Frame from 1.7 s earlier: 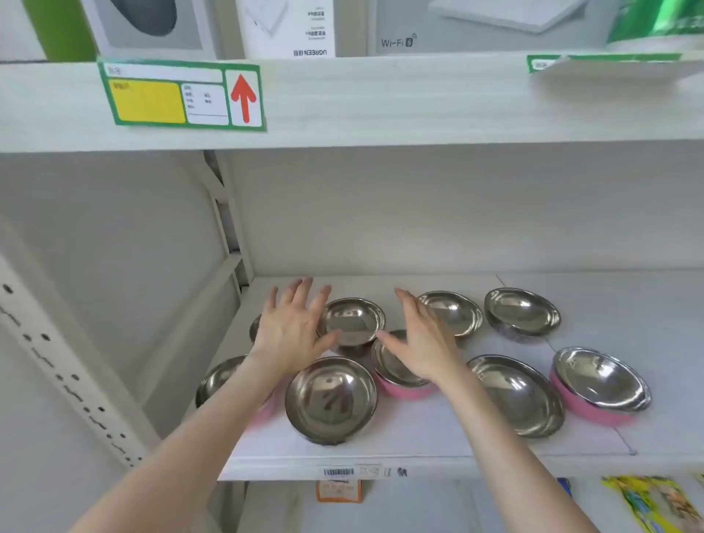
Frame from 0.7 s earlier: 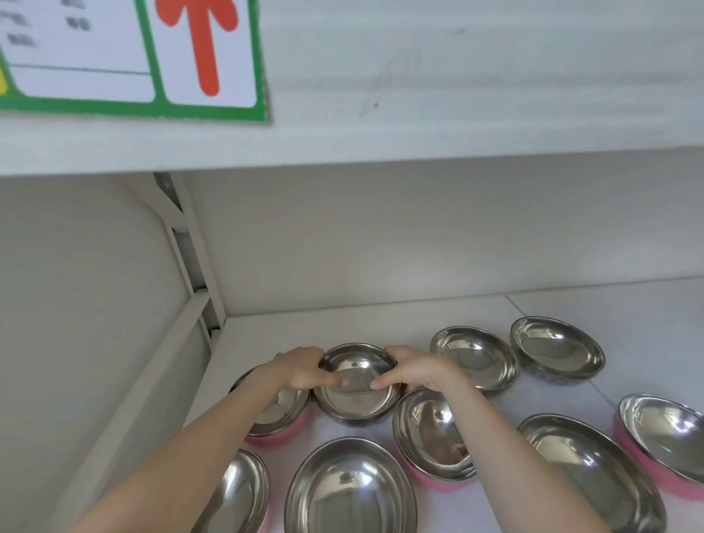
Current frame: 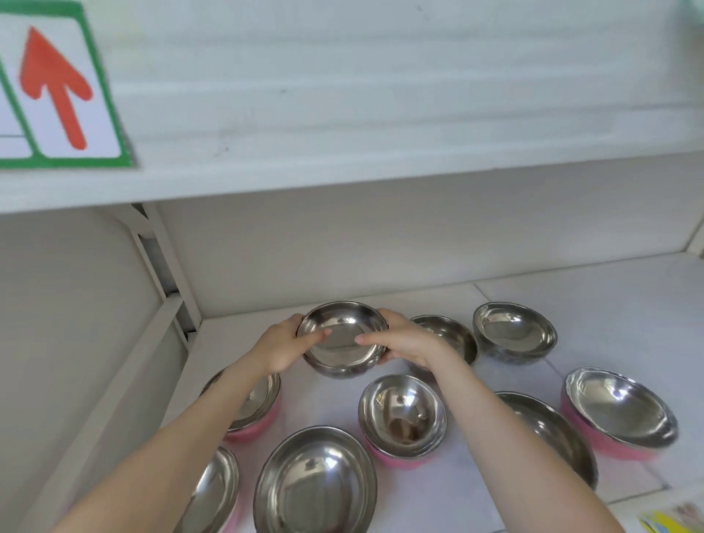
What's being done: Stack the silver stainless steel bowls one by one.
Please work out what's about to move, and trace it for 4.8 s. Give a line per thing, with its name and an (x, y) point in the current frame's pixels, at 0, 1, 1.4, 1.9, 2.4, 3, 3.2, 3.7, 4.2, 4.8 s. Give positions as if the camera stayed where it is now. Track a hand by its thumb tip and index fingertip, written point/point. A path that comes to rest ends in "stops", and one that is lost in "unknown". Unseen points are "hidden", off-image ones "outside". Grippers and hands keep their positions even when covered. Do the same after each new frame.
silver stainless steel bowl: (342, 337) (547, 333) (608, 305) (543, 297) (522, 320) (527, 323) (532, 332) stops
left hand: (328, 327)/(314, 328) (531, 316)/(489, 320) (591, 288)/(558, 312) (531, 285)/(499, 301) (507, 310)/(481, 330) (504, 320)/(477, 339) (514, 332)/(478, 329) (542, 378)/(505, 336) (500, 469)/(452, 407) (309, 511)/(268, 475)
right hand: (354, 340)/(359, 322) (557, 328)/(544, 314) (608, 288)/(602, 293) (545, 283)/(545, 289) (523, 302)/(525, 314) (533, 311)/(543, 321) (550, 315)/(546, 301) (595, 352)/(585, 302) (557, 431)/(546, 356) (367, 454)/(368, 381)

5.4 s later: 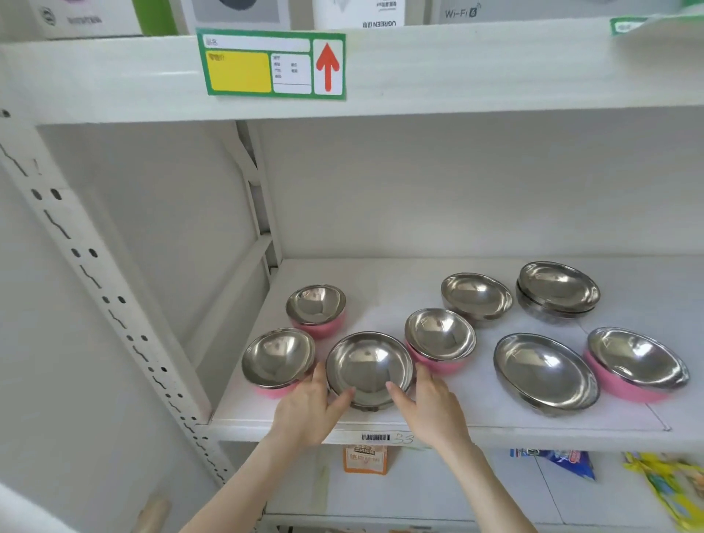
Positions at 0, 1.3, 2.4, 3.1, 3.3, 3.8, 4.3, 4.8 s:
silver stainless steel bowl: (370, 370) (501, 324) (565, 275) (573, 288) stops
silver stainless steel bowl: (546, 374) (546, 374) (546, 374) (546, 374) (546, 374) (546, 374) (546, 374) (538, 361)
left hand: (351, 383)/(323, 355) (499, 341)/(449, 309) (566, 281)/(533, 275) (571, 289)/(527, 257) (580, 290)/(546, 246) (605, 340)/(569, 280) (563, 406)/(507, 359) (534, 363)/(487, 334)
right hand: (390, 381)/(411, 369) (531, 332)/(533, 322) (585, 274)/(586, 281) (599, 279)/(605, 257) (613, 282)/(624, 242) (658, 327)/(686, 273) (595, 427)/(614, 388) (568, 370)/(570, 373)

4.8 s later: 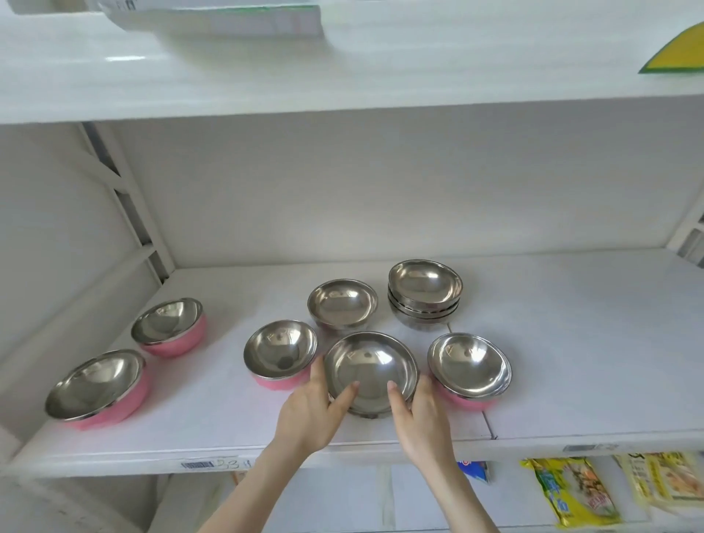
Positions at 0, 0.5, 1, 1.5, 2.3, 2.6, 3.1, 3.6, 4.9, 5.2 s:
silver stainless steel bowl: (371, 374) (406, 287) (437, 251) (425, 271) (424, 291) stops
silver stainless steel bowl: (342, 304) (342, 304) (342, 304) (342, 304) (342, 304) (342, 304) (342, 304) (328, 295) (433, 247) (430, 258)
left hand: (355, 378)/(323, 347) (391, 295)/(356, 270) (436, 255)/(400, 251) (424, 272)/(393, 275) (384, 287)/(353, 251) (326, 295)/(304, 252) (321, 307)/(308, 283) (323, 303)/(318, 296) (423, 249)/(400, 245) (423, 256)/(402, 256)
right hand: (392, 383)/(403, 384) (435, 291)/(448, 305) (460, 246)/(467, 261) (445, 265)/(455, 279) (425, 276)/(454, 247) (366, 299)/(402, 276) (354, 315)/(374, 319) (346, 303)/(356, 299) (450, 241)/(453, 247) (447, 247)/(450, 261)

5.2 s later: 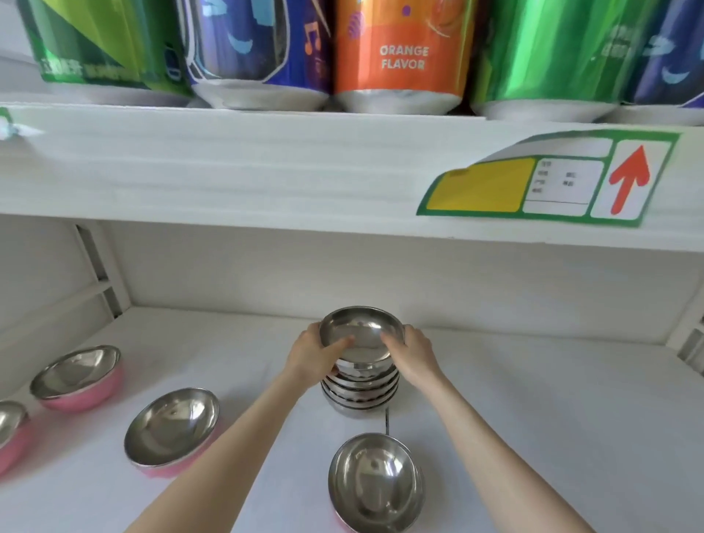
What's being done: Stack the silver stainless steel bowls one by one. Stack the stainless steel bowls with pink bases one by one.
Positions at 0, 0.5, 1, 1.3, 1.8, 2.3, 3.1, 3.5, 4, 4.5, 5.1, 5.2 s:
steel bowl with pink base: (77, 377) (77, 377) (77, 377) (77, 377) (77, 377) (77, 377) (77, 369) (84, 341) (168, 357) (311, 398) (375, 472) (377, 473)
left hand: (352, 335)/(335, 330) (352, 346)/(326, 346) (308, 353)/(283, 315) (240, 369)/(225, 324) (87, 385)/(83, 343) (22, 362)/(29, 333) (75, 366)/(83, 351) (85, 339)/(99, 317) (165, 351)/(172, 329) (306, 390)/(294, 373) (372, 464)/(339, 431) (373, 468)/(338, 434)
right hand: (383, 327)/(390, 341) (379, 338)/(391, 347) (361, 342)/(390, 307) (310, 357)/(344, 316) (187, 367)/(234, 327) (94, 354)/(146, 324) (79, 355)/(107, 367) (88, 331)/(126, 338) (180, 349)/(208, 354) (330, 386)/(341, 380) (392, 455)/(390, 457) (394, 459)/(391, 457)

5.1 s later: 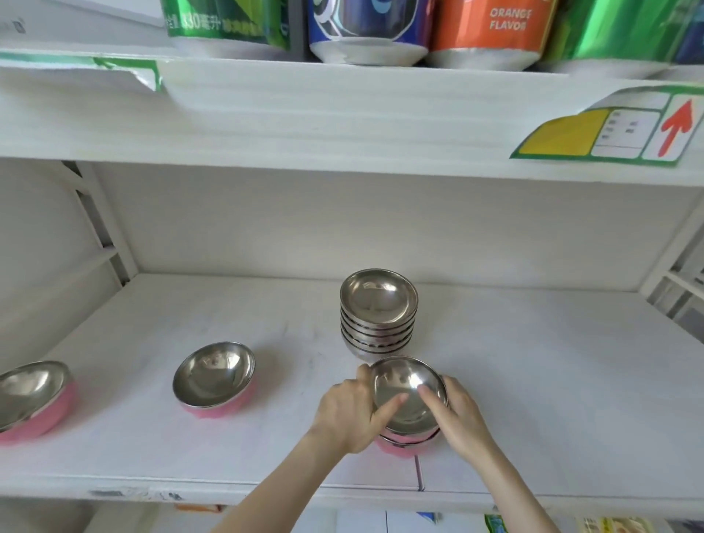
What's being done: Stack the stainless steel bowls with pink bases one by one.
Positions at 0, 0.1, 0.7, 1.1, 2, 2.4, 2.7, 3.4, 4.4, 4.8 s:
steel bowl with pink base: (406, 399) (407, 399) (397, 422) stops
steel bowl with pink base: (31, 401) (31, 401) (31, 401) (31, 401) (31, 401) (31, 401) (19, 401) (90, 380) (411, 380) (411, 387)
left hand: (403, 393)/(367, 371) (404, 395)/(367, 373) (377, 395)/(344, 341) (284, 388)/(259, 347) (16, 400)/(9, 371) (6, 395)/(0, 367) outside (67, 379)/(75, 335) (401, 380)/(369, 344) (408, 387)/(367, 346)
right hand: (418, 386)/(416, 388) (419, 389)/(416, 388) (422, 383)/(444, 356) (377, 365)/(409, 337) (108, 380)/(156, 336) (41, 384)/(98, 349) (31, 389)/(56, 394) (104, 375)/(134, 372) (424, 373)/(425, 370) (424, 381)/(429, 386)

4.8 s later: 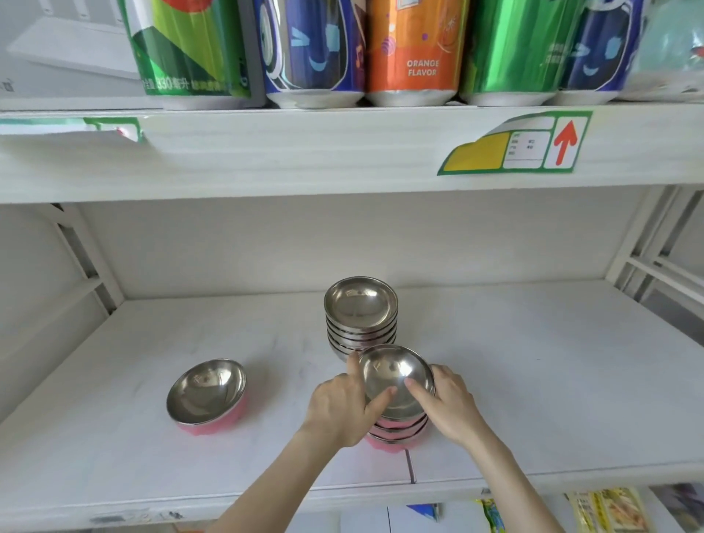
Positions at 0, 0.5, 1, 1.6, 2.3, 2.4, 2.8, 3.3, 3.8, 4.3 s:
steel bowl with pink base: (207, 396) (207, 396) (207, 396) (207, 396) (197, 398) (192, 402) (180, 403) (246, 377) (367, 366) (401, 369)
left hand: (392, 384)/(352, 350) (367, 386)/(341, 342) (266, 381)/(249, 348) (169, 393)/(171, 357) (190, 397)/(200, 379) (185, 402)/(196, 384) (173, 403)/(184, 381) (233, 379)/(233, 357) (352, 366)/(332, 352) (395, 361)/(361, 367)
right hand: (407, 378)/(413, 383) (403, 377)/(428, 349) (335, 366)/(359, 328) (232, 393)/(268, 356) (209, 391)/(235, 378) (205, 394)/(232, 383) (195, 398)/(223, 382) (262, 370)/(286, 365) (381, 355)/(384, 337) (414, 344)/(416, 351)

